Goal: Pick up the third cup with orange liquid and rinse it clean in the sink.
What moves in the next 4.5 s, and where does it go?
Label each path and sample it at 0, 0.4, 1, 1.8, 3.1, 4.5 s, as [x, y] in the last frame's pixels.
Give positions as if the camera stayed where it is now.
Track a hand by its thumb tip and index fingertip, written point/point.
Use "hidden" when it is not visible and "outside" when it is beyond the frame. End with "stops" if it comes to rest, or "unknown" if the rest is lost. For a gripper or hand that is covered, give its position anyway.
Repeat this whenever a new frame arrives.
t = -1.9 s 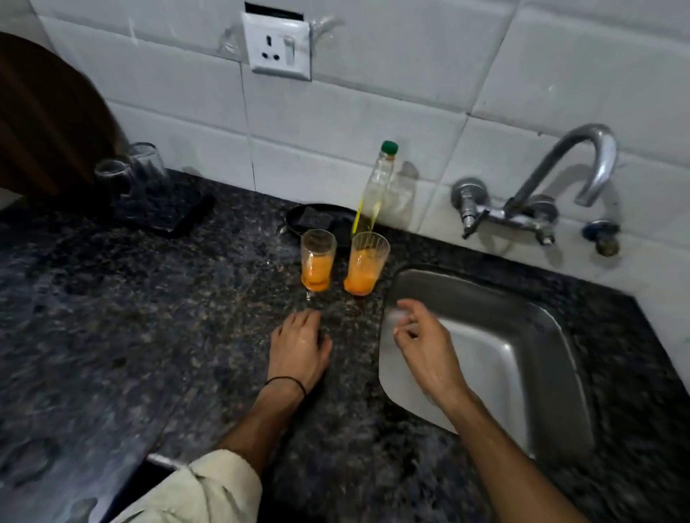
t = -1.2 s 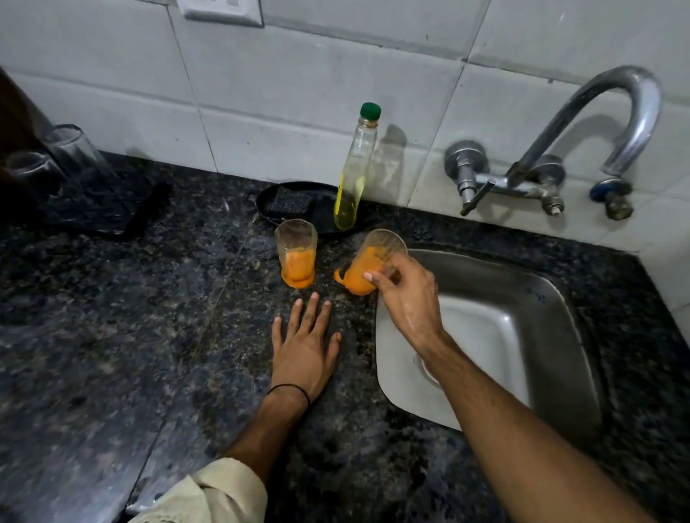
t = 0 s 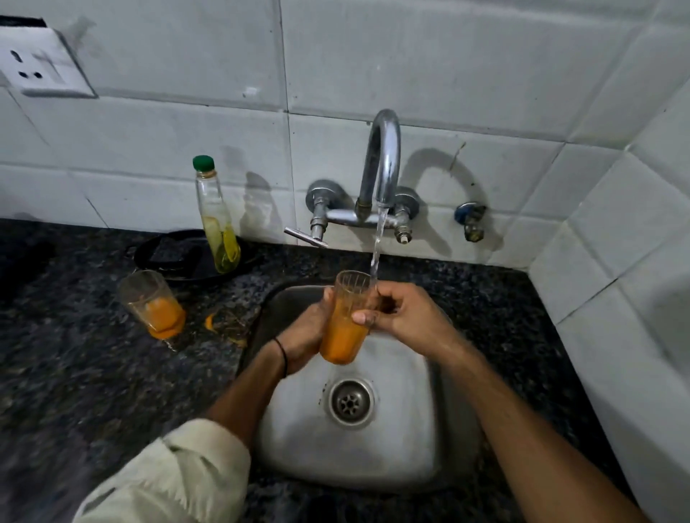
ribbed clear glass cup: [347, 318] [365, 328] hidden hidden [356, 319] hidden
left hand: [340, 283]/[368, 301] [390, 324]/[367, 306] [378, 322]/[360, 306] [376, 315]/[363, 305] [356, 350]/[360, 307] [366, 311]/[363, 313]
right hand: [352, 318]/[362, 315] [351, 297]/[364, 313] [343, 298]/[359, 323] [345, 286]/[353, 306] [376, 340]/[344, 327] [332, 293]/[342, 320]

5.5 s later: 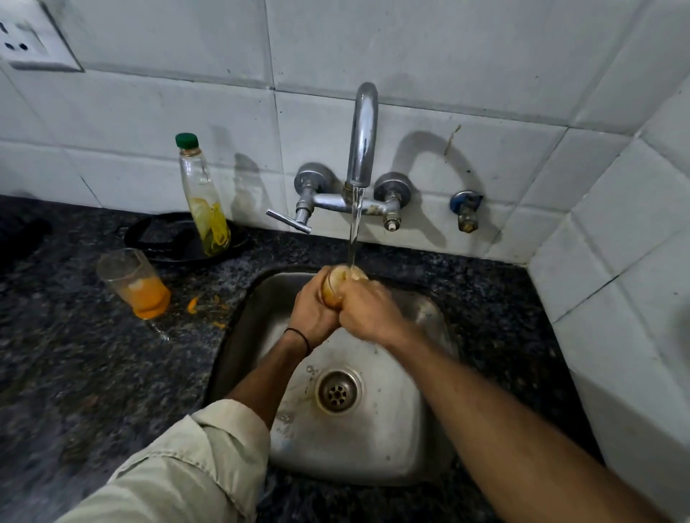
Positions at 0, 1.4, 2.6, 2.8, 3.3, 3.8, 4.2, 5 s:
ribbed clear glass cup: [342, 287] [347, 312] [335, 295] [342, 324] [337, 312] [340, 311] [339, 322] [339, 306]
left hand: [352, 302]/[349, 276] [338, 333]/[344, 288] [352, 302]/[346, 290] [363, 327]/[369, 312] [360, 314]/[357, 292] [363, 302]/[355, 287] [359, 317]/[358, 295] [349, 308]/[348, 292]
right hand: [347, 304]/[335, 297] [348, 292]/[335, 301] [318, 276]/[331, 302] [320, 294]/[346, 315] [323, 275]/[341, 299] [323, 266]/[333, 295] [319, 281]/[331, 302] [331, 306]/[318, 305]

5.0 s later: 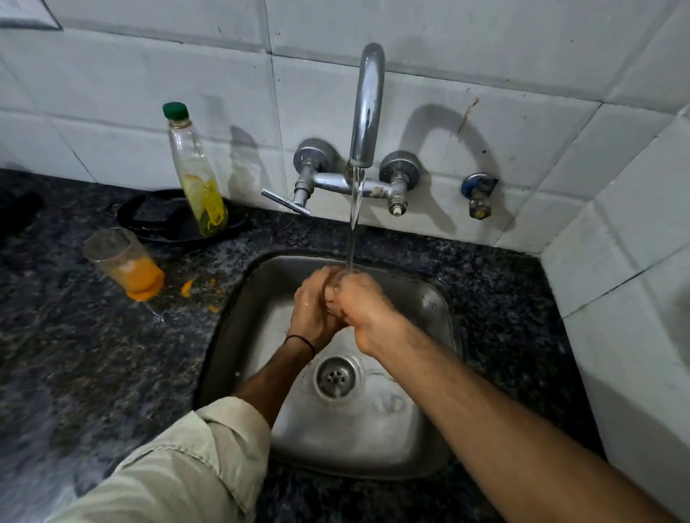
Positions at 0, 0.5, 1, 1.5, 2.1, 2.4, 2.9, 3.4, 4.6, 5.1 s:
ribbed clear glass cup: [337, 295] [351, 288] [321, 288] [323, 307] [344, 291] [351, 282] [342, 281] [335, 295] [347, 285] [340, 295]
left hand: [348, 297]/[348, 281] [352, 293]/[353, 278] [342, 304]/[343, 280] [344, 345]/[347, 320] [347, 314]/[347, 277] [340, 299]/[344, 263] [348, 303]/[345, 264] [352, 308]/[343, 275] [350, 300]/[344, 272] [351, 313]/[345, 283]
right hand: [329, 295]/[315, 293] [340, 309]/[327, 302] [351, 279]/[329, 287] [323, 281]/[322, 310] [371, 319]/[323, 306] [331, 312]/[322, 307] [341, 318]/[319, 286] [339, 254]/[326, 281] [344, 333]/[327, 308] [346, 318]/[327, 304]

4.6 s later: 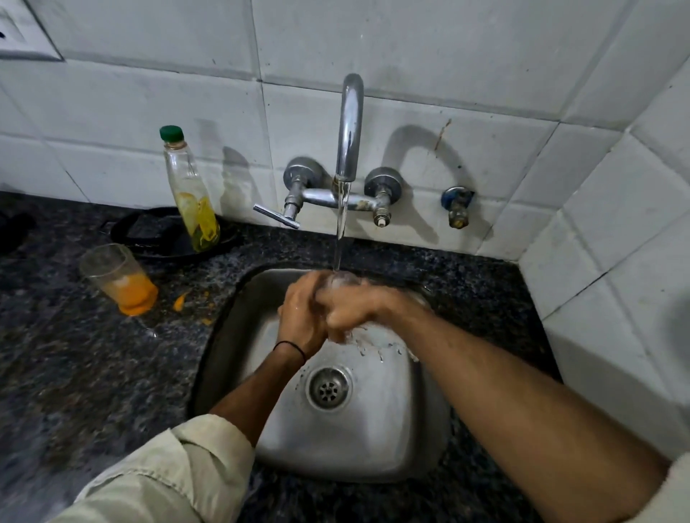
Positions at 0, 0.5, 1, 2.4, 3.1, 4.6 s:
ribbed clear glass cup: [336, 293] [330, 303] [306, 318] hidden [327, 308] [323, 300]
left hand: [340, 307]/[333, 281] [341, 320]/[334, 291] [311, 337]/[321, 302] [343, 280]/[333, 278] [347, 304]/[347, 280] [325, 311]/[319, 282]
right hand: [335, 339]/[318, 317] [336, 324]/[318, 312] [336, 306]/[318, 315] [306, 257]/[325, 276] [309, 282]/[329, 294] [301, 317]/[293, 318]

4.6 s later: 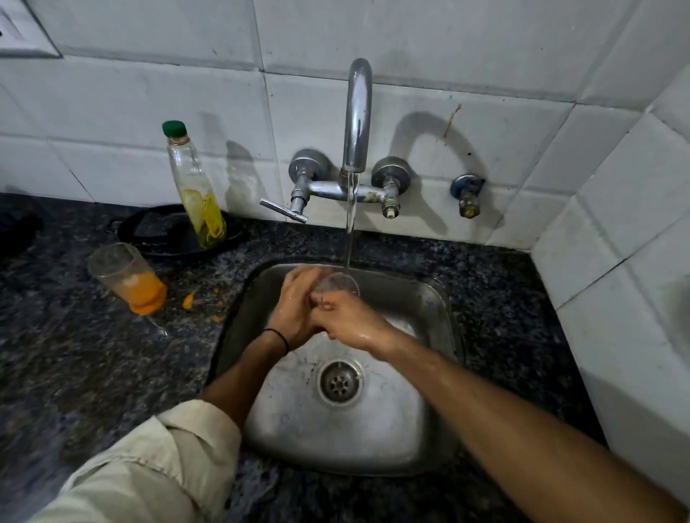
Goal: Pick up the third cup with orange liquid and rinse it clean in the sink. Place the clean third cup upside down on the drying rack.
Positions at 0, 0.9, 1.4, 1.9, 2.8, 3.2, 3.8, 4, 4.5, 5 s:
ribbed clear glass cup: [333, 294] [304, 308] [321, 319] [335, 272] [334, 296] [342, 316] [335, 329] [324, 331] [100, 210] outside
left hand: [335, 305]/[328, 276] [317, 328]/[318, 293] [344, 344]/[337, 311] [308, 244]/[312, 248] [345, 305]/[329, 265] [366, 324]/[349, 275] [339, 321]/[332, 283] [281, 306]/[288, 298] [46, 232]/[46, 225] outside
right hand: [311, 312]/[303, 313] [341, 306]/[334, 310] [323, 286]/[318, 303] [317, 268]/[335, 277] [362, 295]/[358, 307] [365, 338]/[351, 328] [312, 341]/[336, 312] [296, 344]/[325, 318] [54, 218]/[93, 195] outside

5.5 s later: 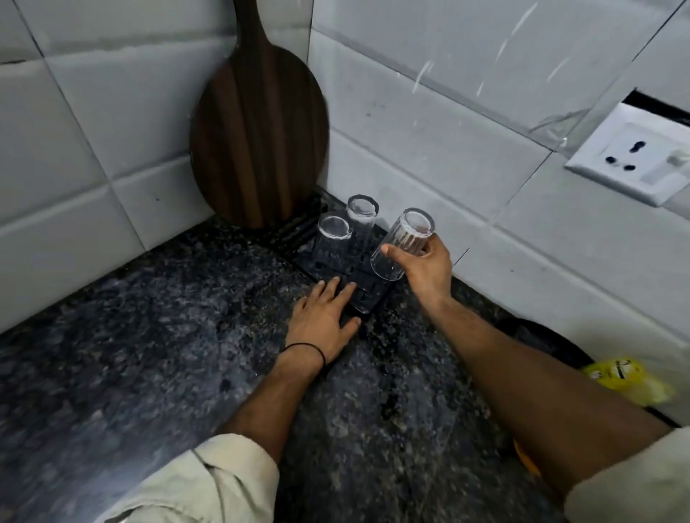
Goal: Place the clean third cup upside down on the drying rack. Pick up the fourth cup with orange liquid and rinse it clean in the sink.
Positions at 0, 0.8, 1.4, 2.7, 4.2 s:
ribbed clear glass cup: [402, 245] [391, 242] [384, 245] stops
clear glass cup: [528, 451] [528, 451] [528, 451] outside hidden
left hand: [357, 317]/[350, 280] [346, 323]/[351, 285] [417, 373]/[426, 358] outside outside
right hand: [382, 246]/[406, 235] [377, 262]/[405, 240] [549, 407]/[569, 388] outside outside

